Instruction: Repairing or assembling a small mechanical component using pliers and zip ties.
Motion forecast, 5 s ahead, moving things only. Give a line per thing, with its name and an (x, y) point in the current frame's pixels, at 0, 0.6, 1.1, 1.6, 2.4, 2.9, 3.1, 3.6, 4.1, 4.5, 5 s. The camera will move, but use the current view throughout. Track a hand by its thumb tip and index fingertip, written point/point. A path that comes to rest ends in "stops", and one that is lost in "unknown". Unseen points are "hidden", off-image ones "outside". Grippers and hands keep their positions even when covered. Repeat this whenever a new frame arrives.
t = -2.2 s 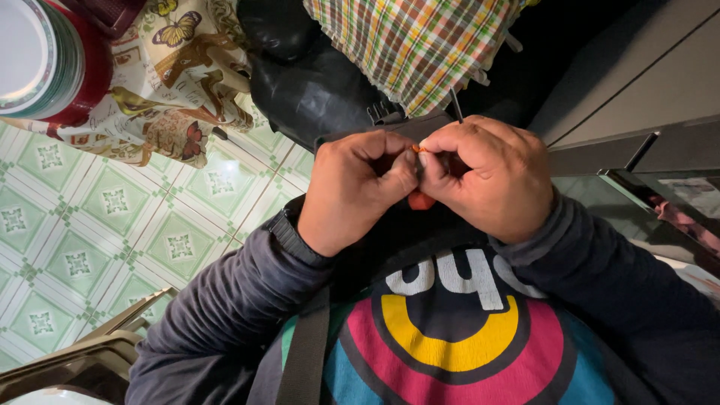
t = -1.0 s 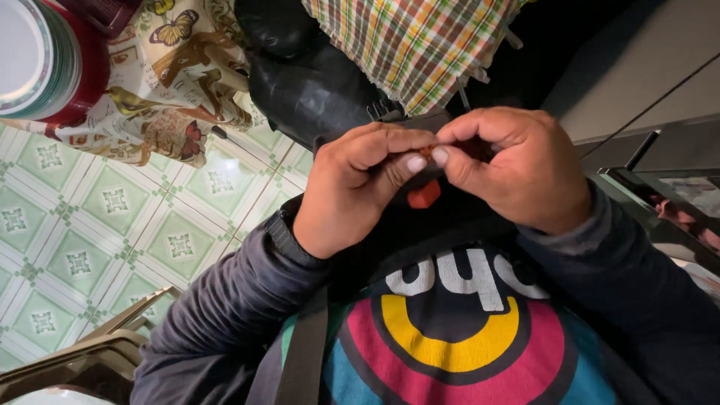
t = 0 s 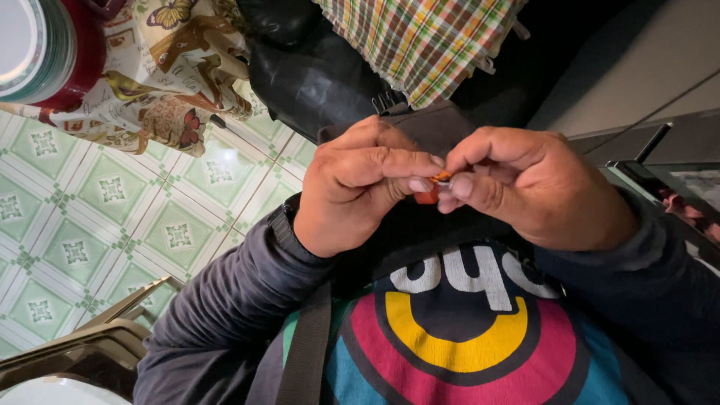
left hand: (427, 187)/(435, 164) (429, 182)/(435, 159) (432, 185)/(441, 162) (439, 188)/(445, 169) (426, 182)/(445, 172) (438, 183)/(440, 165) (440, 180)/(440, 159) (442, 183)/(444, 165) (441, 185)/(442, 171) (436, 177)/(436, 159) (440, 185)/(435, 175)
right hand: (463, 185)/(445, 177) (460, 182)/(439, 163) (479, 188)/(440, 168) (467, 190)/(446, 181) (468, 188)/(443, 171) (461, 192)/(445, 178) (471, 186)/(449, 174) (478, 189)/(451, 184) (465, 190)/(443, 187) (457, 180)/(439, 163) (452, 193)/(443, 184)

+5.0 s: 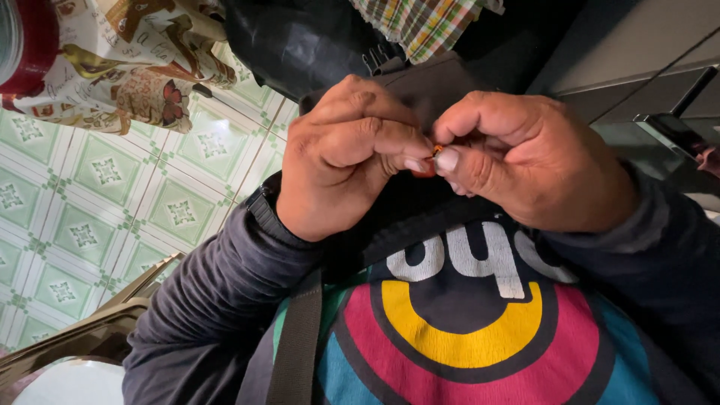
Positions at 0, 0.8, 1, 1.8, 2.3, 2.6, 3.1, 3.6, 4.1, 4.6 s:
small orange plastic clip: (436, 151) (435, 162) (439, 163) (447, 162) (450, 165) (451, 164) (450, 157) (446, 147) (440, 140) (449, 135)
left hand: (429, 160)/(422, 150) (429, 172)/(422, 158) (433, 174)/(427, 155) (441, 170)/(435, 156) (441, 170)/(437, 157) (442, 168)/(439, 158) (445, 168)/(440, 154) (440, 156)/(431, 143) (439, 153)/(427, 141) (439, 151)/(435, 130)
right hand: (444, 167)/(435, 157) (453, 173)/(450, 165) (459, 179)/(449, 162) (459, 181)/(447, 165) (459, 181)/(451, 166) (459, 180)/(453, 165) (459, 175)/(453, 161) (462, 165)/(446, 146) (451, 164)/(441, 145) (462, 148)/(436, 139)

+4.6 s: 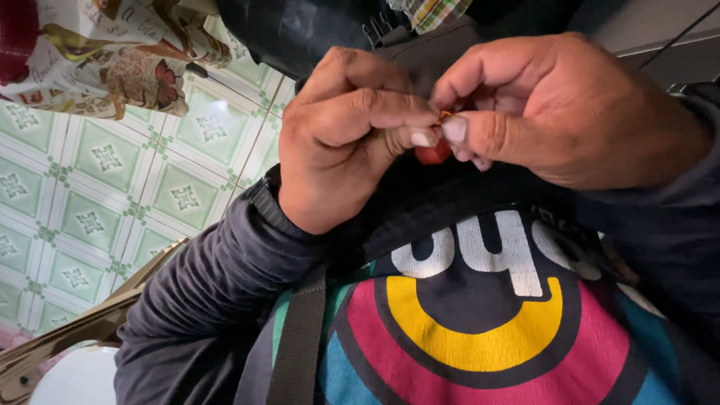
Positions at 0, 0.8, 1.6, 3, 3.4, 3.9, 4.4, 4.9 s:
small orange plastic clip: (443, 116) (447, 134) (444, 128) (446, 123) (429, 107) (429, 112) (427, 103) (431, 137)
thin black cable: hidden hidden hidden hidden (442, 117) (447, 123) (452, 130) (457, 137)
left hand: (433, 134)/(427, 111) (425, 135)/(438, 121) (436, 139)/(434, 123) (436, 137)/(431, 94) (420, 129)/(418, 114) (421, 139)/(417, 121) (423, 129)/(415, 120) (424, 153)/(418, 125)
right hand: (459, 129)/(431, 120) (437, 142)/(440, 128) (448, 144)/(437, 126) (459, 139)/(441, 126) (463, 141)/(436, 95) (433, 120)/(447, 104) (434, 121)/(446, 105) (477, 142)/(485, 120)

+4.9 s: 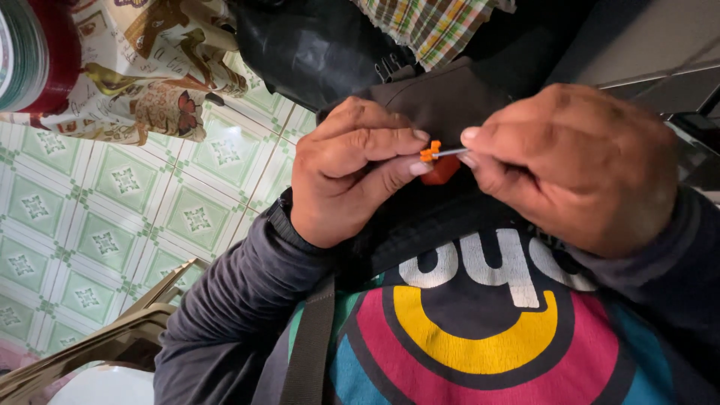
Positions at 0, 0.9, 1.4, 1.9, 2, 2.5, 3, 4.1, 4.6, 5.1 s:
small orange plastic clip: (430, 152) (444, 166) (440, 152) (433, 149) (436, 148) (436, 138) (434, 143) (429, 142) (394, 136) (470, 61)
thin black cable: (452, 152) (483, 163) hidden hidden hidden hidden hidden hidden (435, 135) (502, 79)
left hand: (423, 166)/(417, 142) (437, 177)/(432, 159) (432, 164)/(429, 147) (426, 159)/(429, 147) (427, 156)/(430, 147) (422, 145)/(433, 141) (427, 155)/(424, 142) (432, 160)/(428, 144) (402, 142)/(395, 134) (418, 140)/(406, 78)
right hand: (471, 157)/(476, 137) (465, 178)/(461, 129) (463, 159)/(459, 139) (445, 163)/(449, 139) (447, 160)/(450, 141) (442, 152)/(447, 136) (439, 152)/(449, 125) (444, 150)/(446, 135) (466, 147)/(461, 122) (521, 116)/(532, 101)

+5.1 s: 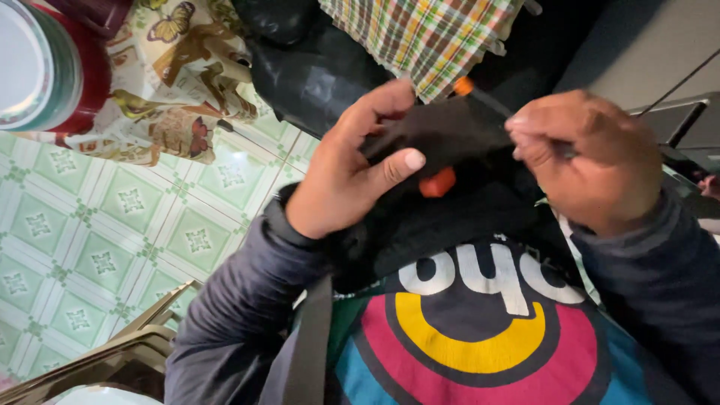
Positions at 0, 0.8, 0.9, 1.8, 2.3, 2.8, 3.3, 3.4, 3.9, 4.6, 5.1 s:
small orange plastic clip: (462, 87) (573, 43) (517, 82) (517, 31) outside outside outside outside outside outside (424, 47)
thin black cable: (491, 104) (530, 101) (535, 101) (536, 26) (537, 35) outside outside outside outside (481, 22) (441, 65)
long orange plastic guide: hidden hidden hidden hidden hidden hidden outside outside outside (430, 58) (389, 78)
left hand: (415, 151)/(407, 98) (572, 185)/(600, 157) (564, 187)/(594, 158) (471, 196)/(507, 135) (408, 195)/(430, 198) outside outside outside outside (402, 88)/(399, 54) (363, 90)/(372, 60)
right hand: (507, 136)/(516, 123) (579, 135)/(577, 103) (531, 162)/(529, 125) (497, 103)/(515, 98) (510, 127)/(507, 114) outside outside outside outside (447, 65)/(446, 48) (434, 90)/(439, 77)

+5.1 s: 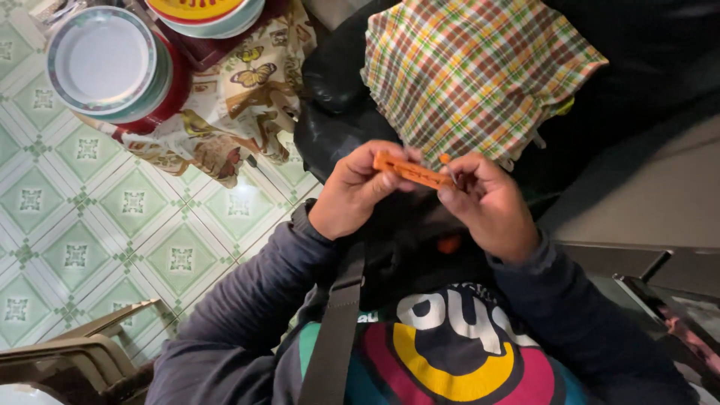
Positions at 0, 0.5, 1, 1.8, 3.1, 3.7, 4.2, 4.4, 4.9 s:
small orange plastic clip: (444, 159) (416, 162) (387, 166) hidden hidden hidden hidden hidden hidden
thin black cable: (453, 174) (426, 179) (419, 181) (421, 189) (426, 183) (446, 176) (515, 99) (549, 38) (535, 31)
long orange plastic guide: (414, 172) (393, 170) (401, 173) (390, 170) (407, 173) (400, 156) (481, 75) (522, 15) (511, 16)
left hand: (392, 174)/(405, 155) (379, 171)/(397, 145) (385, 179)/(401, 150) (382, 168)/(394, 149) (405, 177)/(412, 168) (385, 148)/(399, 160) (459, 88)/(449, 67) (444, 81)/(454, 88) (439, 82)/(443, 82)
right hand: (444, 190)/(449, 182) (436, 195)/(442, 179) (433, 194)/(444, 186) (413, 199)/(426, 181) (423, 187)/(417, 178) (431, 190)/(438, 159) (497, 102)/(508, 85) (537, 38)/(549, 26) (525, 31)/(534, 23)

